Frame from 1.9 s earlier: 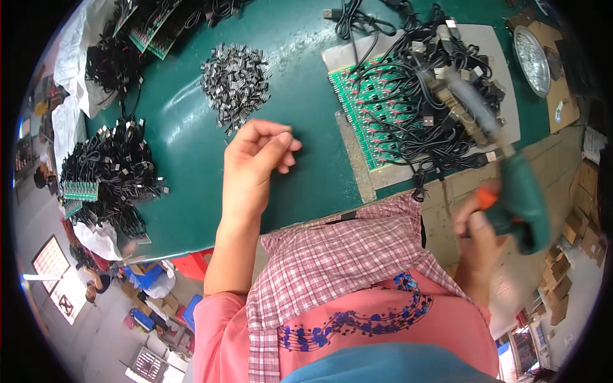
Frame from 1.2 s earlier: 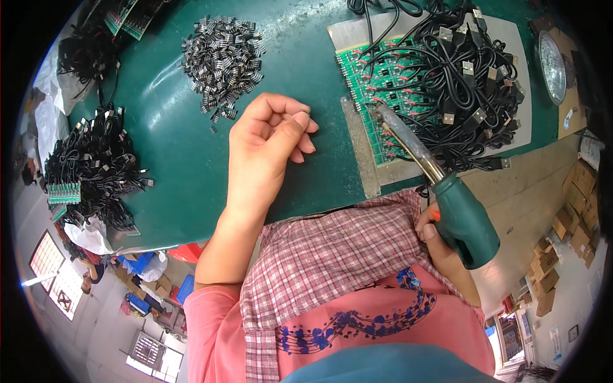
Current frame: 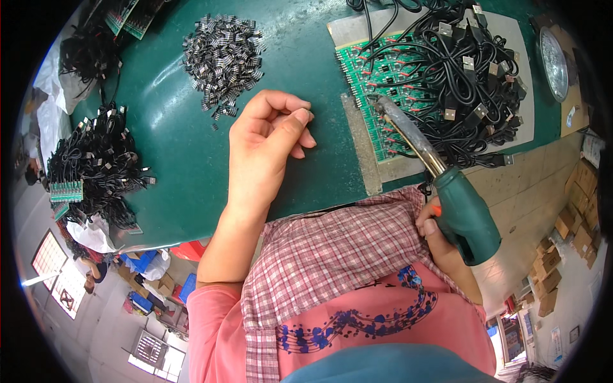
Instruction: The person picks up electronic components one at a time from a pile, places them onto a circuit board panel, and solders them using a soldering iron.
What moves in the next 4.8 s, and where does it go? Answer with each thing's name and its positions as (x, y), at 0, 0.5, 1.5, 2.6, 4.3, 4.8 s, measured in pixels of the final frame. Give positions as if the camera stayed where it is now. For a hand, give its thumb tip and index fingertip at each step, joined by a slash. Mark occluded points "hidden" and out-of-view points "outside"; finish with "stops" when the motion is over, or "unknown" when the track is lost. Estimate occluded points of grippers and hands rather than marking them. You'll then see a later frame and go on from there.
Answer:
green soldering gun: (451, 186) (441, 148) (446, 186) (438, 149) (446, 193) (442, 196)
small black pinned component: (310, 108) (398, 193) (354, 119) (404, 196) (365, 115) (366, 117)
left hand: (303, 112)/(303, 108) (382, 195)/(386, 185) (348, 117)/(347, 127) (393, 199)/(393, 197) (357, 111)/(355, 121) (358, 110)/(355, 121)
right hand: (420, 222)/(419, 221) (406, 197)/(407, 181) (417, 223)/(415, 218) (406, 197)/(405, 181) (421, 219)/(422, 218) (421, 219)/(421, 218)

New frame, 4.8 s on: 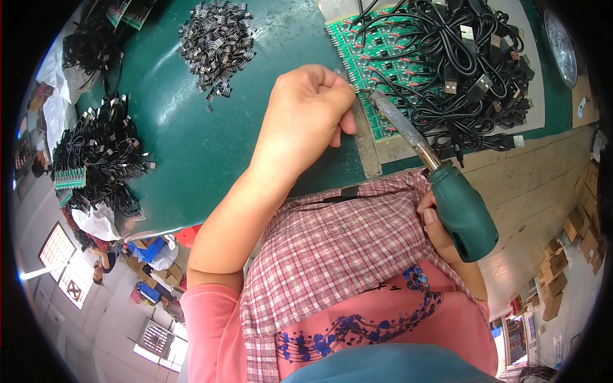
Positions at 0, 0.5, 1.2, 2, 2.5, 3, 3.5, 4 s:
green soldering gun: (447, 182) (445, 183) (447, 135) (452, 135) (459, 153) (453, 155) (422, 106) (422, 114)
small black pinned component: hidden hidden hidden hidden (226, 90) (225, 98) (387, 169) (381, 169)
right hand: (425, 206)/(425, 206) (422, 209)/(423, 209) (430, 176)/(439, 153) (430, 183)/(433, 163) (422, 198)/(431, 167) (415, 194)/(422, 165) (388, 180)/(399, 160) (392, 188)/(395, 164)

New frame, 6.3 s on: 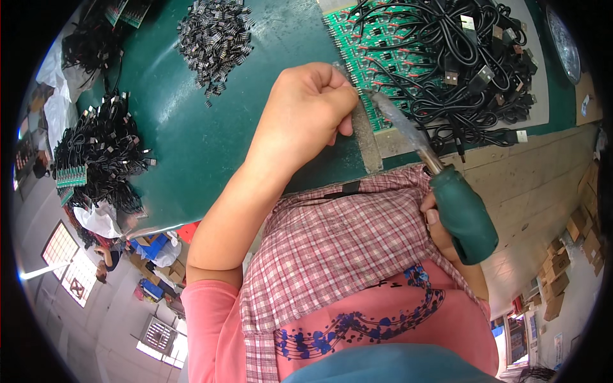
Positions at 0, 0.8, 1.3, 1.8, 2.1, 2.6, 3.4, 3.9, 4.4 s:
green soldering gun: (449, 186) (449, 189) (452, 187) (448, 185) (465, 187) (466, 175) (423, 106) (460, 173) (455, 187)
small black pinned component: hidden hidden (207, 103) (207, 103) (207, 102) (206, 100) (391, 175) (362, 106) (366, 103)
left hand: (357, 92)/(353, 101) (357, 92)/(353, 101) (320, 86)/(323, 91) (189, 96)/(193, 92) (184, 112)/(186, 106) (214, 108)/(207, 104) (379, 177)/(380, 175) (356, 101)/(356, 112) (355, 100)/(355, 115)
right hand: (430, 205)/(433, 201) (429, 207)/(434, 206) (430, 206)/(435, 204) (426, 206)/(433, 203) (428, 214)/(433, 205) (432, 206)/(432, 204) (392, 179)/(395, 157) (423, 209)/(424, 184) (427, 214)/(429, 202)

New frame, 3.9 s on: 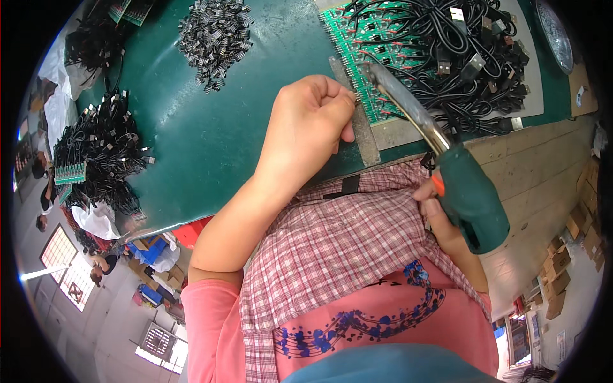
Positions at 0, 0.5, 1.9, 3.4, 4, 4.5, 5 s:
green soldering gun: (458, 165) (453, 180) (446, 189) (459, 170) (440, 121) (401, 107) (456, 178)
small black pinned component: hidden hidden hidden (217, 88) (350, 150) (387, 171) (361, 108)
left hand: (352, 94)/(353, 106) (351, 94)/(352, 109) (354, 92)/(353, 106) (215, 97)/(210, 92) (333, 146)/(336, 142) (374, 175)/(378, 174) (355, 106)/(354, 116)
right hand: (422, 202)/(422, 177) (426, 208)/(428, 196) (429, 206)/(432, 207) (426, 203)/(428, 200) (403, 183)/(402, 165) (386, 185)/(394, 151) (426, 206)/(428, 187)

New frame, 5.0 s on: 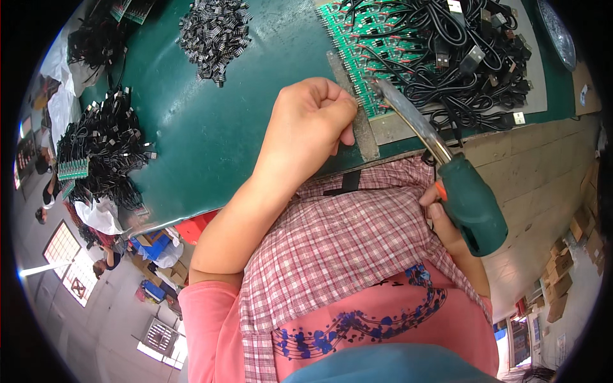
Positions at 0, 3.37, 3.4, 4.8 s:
green soldering gun: (458, 174) hidden hidden (455, 188)
left hand: (353, 100)/(352, 111) (358, 99)/(355, 110) (356, 100)/(354, 111) (212, 88)/(209, 78)
right hand: (427, 203)/(429, 184) (568, 118)/(578, 112) (568, 121)/(578, 111) (430, 215)/(433, 210)

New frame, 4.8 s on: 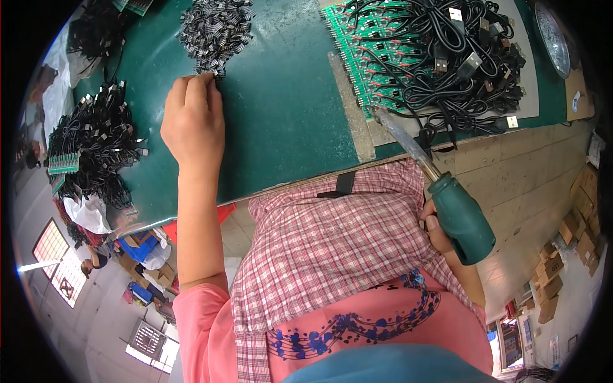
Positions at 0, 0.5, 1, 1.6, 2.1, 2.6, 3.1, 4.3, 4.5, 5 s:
green soldering gun: (447, 191) (462, 181) (429, 114) (443, 146) (449, 183) (469, 178) (445, 110) (455, 140) (461, 175) (450, 190)
small black pinned component: (213, 76) (276, 105) (398, 176) (373, 156) (349, 132) (378, 157) (413, 155) (357, 137) (356, 126) (366, 113)
left hand: (209, 84)/(208, 74) (259, 107)/(265, 100) (387, 181)/(391, 173) (366, 161)/(367, 157) (342, 132)/(343, 136) (363, 155)/(363, 153) (405, 177)/(402, 168) (350, 140)/(353, 138) (351, 121)/(350, 130) (361, 111)/(355, 122)
right hand: (423, 217)/(426, 212) (424, 211)/(424, 201) (401, 184)/(406, 153) (412, 197)/(413, 185) (420, 221)/(418, 212) (429, 211)/(430, 202) (415, 171)/(428, 139) (423, 191)/(429, 168) (427, 211)/(433, 183) (421, 223)/(425, 209)

